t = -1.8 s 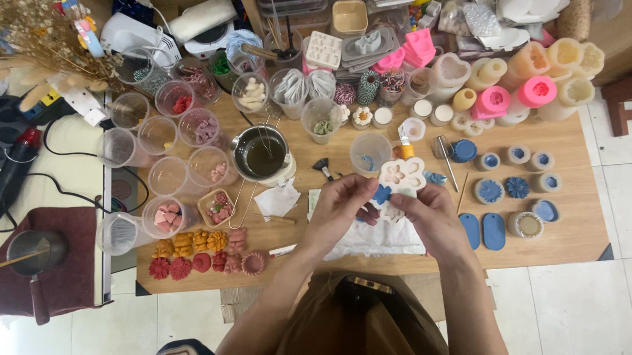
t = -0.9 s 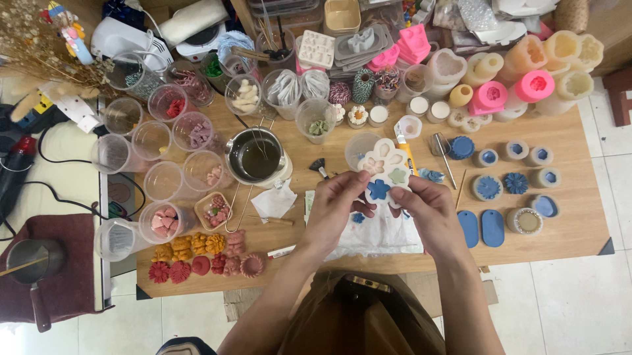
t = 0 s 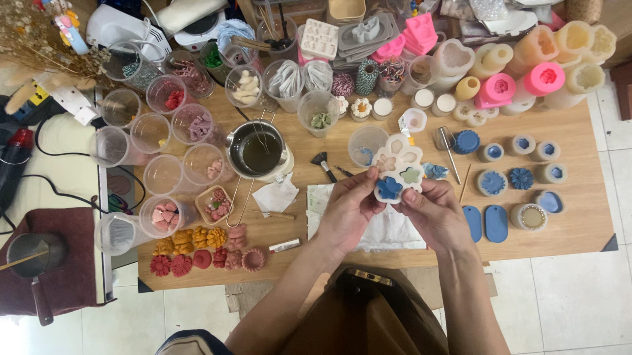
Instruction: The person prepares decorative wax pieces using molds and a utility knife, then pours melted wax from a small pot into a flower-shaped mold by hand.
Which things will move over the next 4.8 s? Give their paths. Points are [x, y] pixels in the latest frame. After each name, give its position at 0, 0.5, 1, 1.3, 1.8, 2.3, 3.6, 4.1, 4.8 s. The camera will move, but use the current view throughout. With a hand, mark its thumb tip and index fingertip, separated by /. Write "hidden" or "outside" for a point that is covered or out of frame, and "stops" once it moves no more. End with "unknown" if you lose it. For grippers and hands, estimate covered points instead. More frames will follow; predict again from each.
white multi-flower silicone mold: [397, 169] [401, 166] [394, 168] [395, 169] [397, 160] [481, 143] [398, 184] [399, 193] [401, 181]
blue wax flower piece: [389, 187] [391, 184] [384, 182] [386, 181] [380, 177] [328, 187] [359, 155] stops
small blue wax piece: [410, 175] [412, 174] hidden hidden hidden [488, 151] [403, 175] [401, 182] [404, 171]
left hand: [370, 173]/[381, 179] [375, 167]/[383, 177] [378, 166]/[392, 171] [378, 165]/[393, 171] [369, 168]/[388, 163] [323, 176]/[338, 169] [389, 167]/[396, 178] [380, 170]/[391, 172] [401, 195]/[379, 158]
right hand: [410, 192]/[397, 186] [408, 192]/[400, 183] [396, 190]/[404, 179] [398, 188]/[406, 179] [399, 182]/[410, 180] [473, 163]/[465, 165] [417, 187]/[407, 186] [427, 188]/[410, 183] [420, 183]/[412, 177]

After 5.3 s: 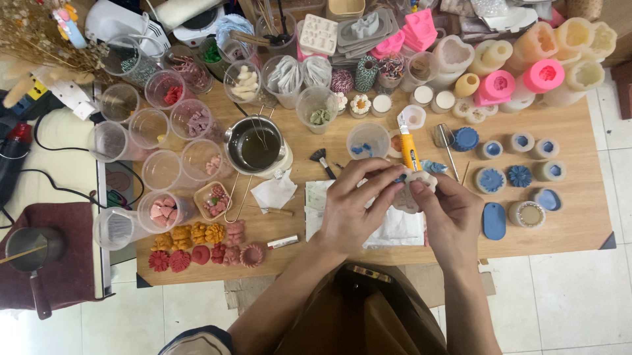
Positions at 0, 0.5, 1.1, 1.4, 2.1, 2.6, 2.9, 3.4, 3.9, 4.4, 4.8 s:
white multi-flower silicone mold: [409, 190] [422, 182] [434, 199] [442, 202] [417, 203] [416, 198] [413, 194] [417, 189] [444, 190] [415, 190] [400, 198]
small blue wax piece: [401, 178] [376, 168] [374, 155] [370, 151] hidden hidden hidden hidden hidden hidden hidden
left hand: [400, 188]/[402, 166] [364, 172]/[376, 152] [367, 158]/[371, 147] [381, 156]/[379, 138] [415, 204]/[417, 178] [415, 189]/[416, 174] [406, 182]/[408, 166] [412, 184]/[407, 175] [367, 141]/[365, 126] [386, 173]/[384, 147] [416, 215]/[422, 173]
right hand: [415, 184]/[411, 183] [445, 178]/[437, 173] [455, 195]/[449, 193] [463, 199]/[455, 197] [436, 192]/[422, 190] [428, 191]/[420, 183] [430, 187]/[416, 177] [433, 181]/[418, 174] [471, 188]/[457, 183] [444, 180]/[430, 177] [428, 186]/[412, 185]

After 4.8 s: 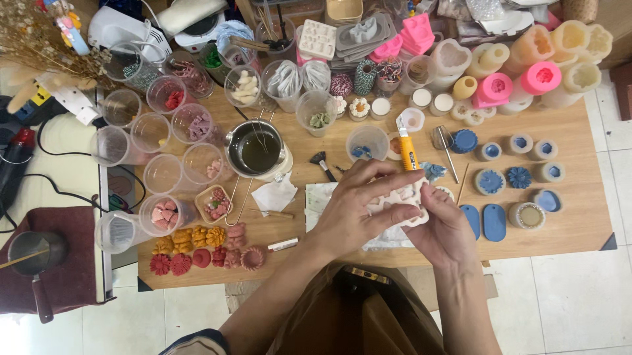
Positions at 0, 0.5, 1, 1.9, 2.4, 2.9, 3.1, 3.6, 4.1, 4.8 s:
white multi-flower silicone mold: [400, 200] [413, 193] [418, 249] [583, 252] [553, 223] stops
round white mold with dark green wax: hidden hidden [437, 201] [437, 201] [437, 201] [437, 201] [437, 201] [429, 191] [451, 182] [444, 178]
left hand: [416, 216]/[421, 175] [369, 195]/[362, 187] [412, 354]/[402, 339] outside [427, 269]/[432, 261] [428, 338]/[448, 301] [383, 343]/[394, 307] [316, 300]/[332, 283] [286, 281]/[304, 269] [311, 267]/[327, 257]
right hand: [429, 188]/[413, 187] [438, 193]/[423, 189] [437, 251]/[423, 246] [585, 262]/[586, 256] [549, 244]/[553, 225] [440, 258]/[446, 232] [443, 222]/[447, 205] [424, 204]/[434, 167] [446, 190]/[466, 154] [492, 192]/[497, 177]

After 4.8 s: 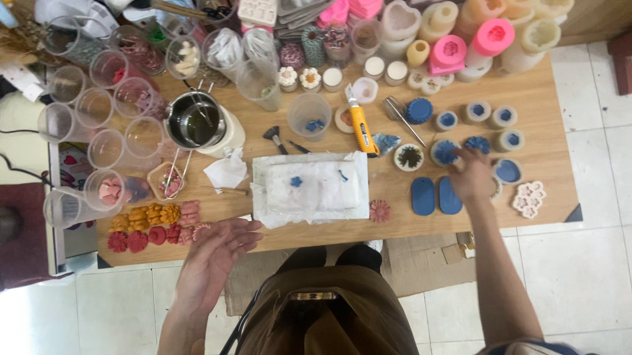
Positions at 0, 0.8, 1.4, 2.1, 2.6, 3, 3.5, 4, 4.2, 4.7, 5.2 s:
yellow utility knife: [360, 126] [360, 126] [360, 126] [360, 126] [350, 113] [401, 204] [389, 207] [386, 206] [385, 206] [383, 203] [393, 208]
left hand: [223, 231]/[246, 223] [411, 167]/[402, 130] [400, 170]/[403, 136] [358, 160]/[350, 143] [334, 189]/[328, 176] [377, 214]/[375, 204] [380, 233]/[383, 203] [383, 237]/[387, 221] [382, 237]/[385, 223] [380, 237]/[381, 226] [380, 237]/[380, 226]
right hand: [450, 168]/[454, 151] [426, 177]/[427, 153] [423, 170]/[419, 155] [389, 125]/[394, 122] [343, 127]/[360, 107] [399, 187]/[397, 184] [389, 198]/[391, 195] [384, 196]/[388, 197] [383, 195]/[388, 197] [382, 193]/[388, 196] [390, 195]/[396, 198]

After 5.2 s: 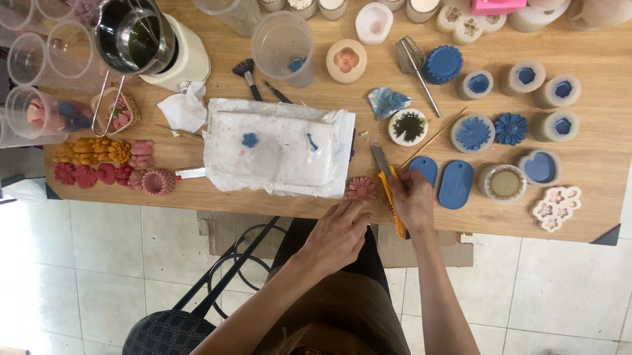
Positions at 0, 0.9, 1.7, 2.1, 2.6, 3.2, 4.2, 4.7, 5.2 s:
yellow utility knife: [391, 193] [389, 187] [391, 177] [393, 177] [408, 177] [244, 113] [162, 78] [164, 77] [132, 71]
small pale green wax scrap: [363, 133] [363, 133] hidden hidden [385, 129] [186, 49] hidden hidden hidden
left hand: [363, 232]/[366, 219] [365, 221]/[372, 207] [370, 125]/[367, 122] [370, 124]/[369, 122] [364, 99]/[373, 103] [86, 87]/[98, 71] [146, 86]/[136, 39] [142, 91]/[135, 44] [115, 80]/[112, 40]
right hand: [392, 176]/[399, 181] [392, 173]/[400, 178] [390, 164]/[397, 165] [390, 162]/[397, 164] [404, 161]/[412, 165] [232, 88]/[249, 93] [159, 70]/[172, 61] [158, 72]/[172, 60] [144, 93]/[118, 37]

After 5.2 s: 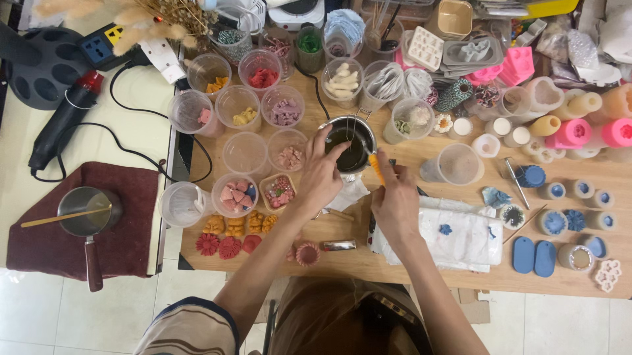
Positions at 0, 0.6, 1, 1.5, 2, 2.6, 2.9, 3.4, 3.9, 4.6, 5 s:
yellow utility knife: [381, 174] [383, 191] [360, 226] [345, 199] [343, 193] stops
thin wire stirrer: [351, 131] [351, 131] [351, 131] [351, 131] [351, 131] [348, 128] [340, 128] [333, 130] [341, 132] [351, 135] [351, 135]
left hand: [331, 171]/[348, 144] [306, 175]/[306, 159] [294, 193]/[295, 182] [304, 203]/[304, 193] [317, 207]/[309, 204] [295, 226]/[291, 218] [310, 216]/[293, 196] [317, 201]/[313, 177] [354, 204]/[351, 192] [443, 230]/[440, 215] [458, 253]/[456, 239]
right hand: [384, 189]/[382, 151] [389, 206]/[385, 176] [351, 236]/[359, 212] [339, 211]/[354, 189] [370, 141]/[369, 129] [352, 117]/[354, 106] [352, 123]/[353, 114] [331, 127]/[329, 119] [443, 162]/[447, 159] [573, 173]/[581, 166] [545, 139]/[565, 145]

